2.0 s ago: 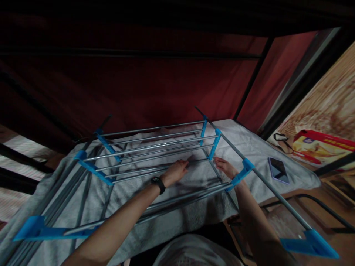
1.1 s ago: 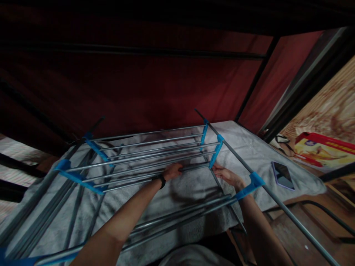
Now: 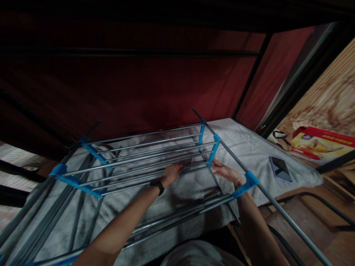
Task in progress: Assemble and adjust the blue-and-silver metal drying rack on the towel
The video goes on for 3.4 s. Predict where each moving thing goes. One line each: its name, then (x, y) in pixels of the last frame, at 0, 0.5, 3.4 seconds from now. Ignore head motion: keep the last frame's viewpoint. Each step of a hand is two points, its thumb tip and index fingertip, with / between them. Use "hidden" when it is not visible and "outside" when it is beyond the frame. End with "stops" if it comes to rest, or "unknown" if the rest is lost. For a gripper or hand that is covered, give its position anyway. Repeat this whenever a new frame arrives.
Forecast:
blue-and-silver metal drying rack: (160, 167) (160, 167) (166, 177)
left hand: (180, 173)/(184, 169) (183, 168)/(184, 165) (112, 195)/(110, 196)

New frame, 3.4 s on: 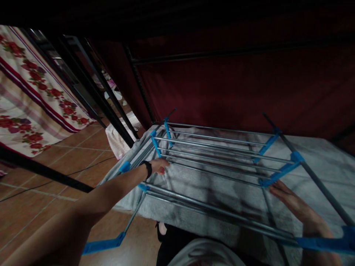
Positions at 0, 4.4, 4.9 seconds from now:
left hand: (172, 162)/(170, 162) (168, 169)/(166, 167) (168, 168)/(168, 166)

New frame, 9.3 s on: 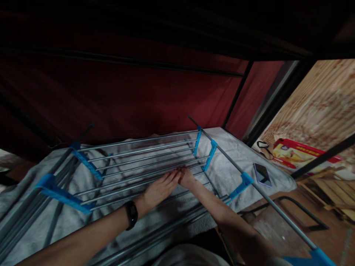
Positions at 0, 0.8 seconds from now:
left hand: (167, 186)/(180, 179) (164, 180)/(170, 177)
right hand: (175, 175)/(173, 174) (214, 170)/(211, 166)

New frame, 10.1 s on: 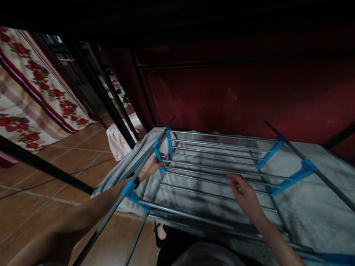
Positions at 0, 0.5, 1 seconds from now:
right hand: (232, 184)/(227, 178) (213, 170)/(206, 168) (209, 169)/(205, 168)

